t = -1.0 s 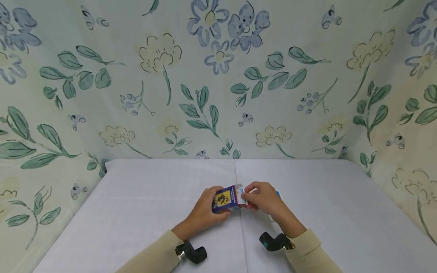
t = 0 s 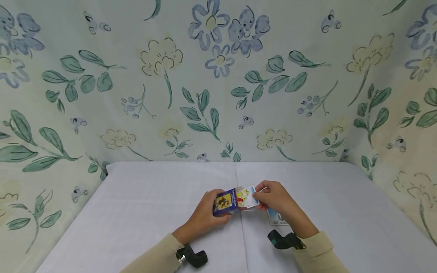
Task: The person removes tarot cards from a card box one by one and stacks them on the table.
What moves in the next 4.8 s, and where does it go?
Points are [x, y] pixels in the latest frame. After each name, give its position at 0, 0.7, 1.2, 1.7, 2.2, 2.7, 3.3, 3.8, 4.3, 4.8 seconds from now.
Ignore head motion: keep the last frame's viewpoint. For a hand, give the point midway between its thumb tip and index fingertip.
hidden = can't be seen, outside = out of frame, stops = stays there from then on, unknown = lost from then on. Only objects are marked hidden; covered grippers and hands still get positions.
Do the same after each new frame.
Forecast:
yellow tarot card with colorful figures: [246, 198] [249, 198] [251, 196] [255, 193] [260, 191] [265, 187] [270, 189] [274, 191] [277, 196] [277, 200]
right hand: [257, 194] [265, 193] [269, 190] [274, 187] [278, 184] [283, 182] [286, 182] [286, 182] [286, 183] [285, 186]

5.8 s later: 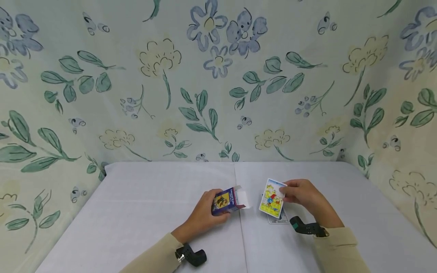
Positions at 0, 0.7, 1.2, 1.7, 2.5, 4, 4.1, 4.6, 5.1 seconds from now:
right hand: [285, 189] [285, 189] [284, 190] [284, 194] [283, 197] [284, 199] [284, 199] [286, 198] [280, 191]

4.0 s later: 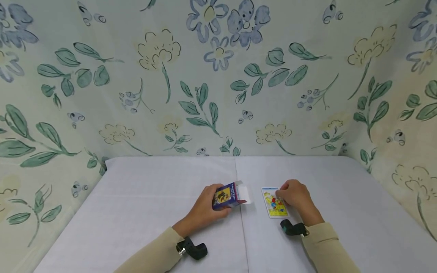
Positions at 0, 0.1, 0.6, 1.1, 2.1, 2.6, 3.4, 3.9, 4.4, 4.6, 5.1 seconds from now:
right hand: [285, 195] [285, 195] [287, 194] [282, 186] [265, 183] [259, 185] [252, 189] [246, 195] [245, 197] [246, 196] [252, 192]

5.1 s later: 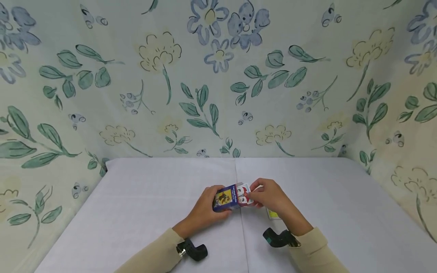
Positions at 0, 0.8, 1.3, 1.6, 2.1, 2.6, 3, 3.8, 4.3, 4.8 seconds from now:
tarot card with red wings and blue figure: [244, 194] [247, 192] [249, 191] [252, 190] [255, 188] [259, 186] [263, 184] [272, 183] [276, 189] [281, 191]
right hand: [252, 193] [260, 189] [264, 188] [268, 186] [274, 183] [278, 179] [282, 176] [286, 176] [287, 176] [289, 177]

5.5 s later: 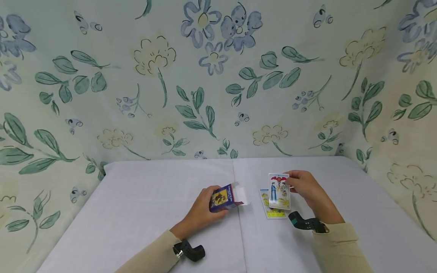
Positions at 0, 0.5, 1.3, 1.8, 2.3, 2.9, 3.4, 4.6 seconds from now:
tarot card with red wings and blue figure: [279, 191] [278, 193] [275, 197] [274, 199] [273, 200] stops
right hand: [288, 179] [286, 180] [284, 185] [282, 186] [281, 189] [282, 190] [282, 192] [282, 195]

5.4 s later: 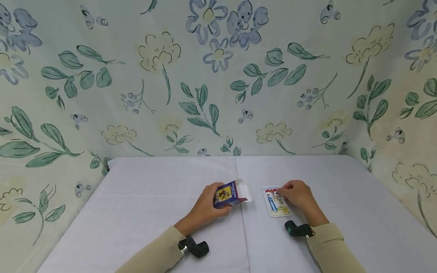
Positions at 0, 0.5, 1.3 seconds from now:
purple tarot card box: [226, 194] [224, 191] [217, 188]
left hand: [232, 197] [229, 193] [219, 190]

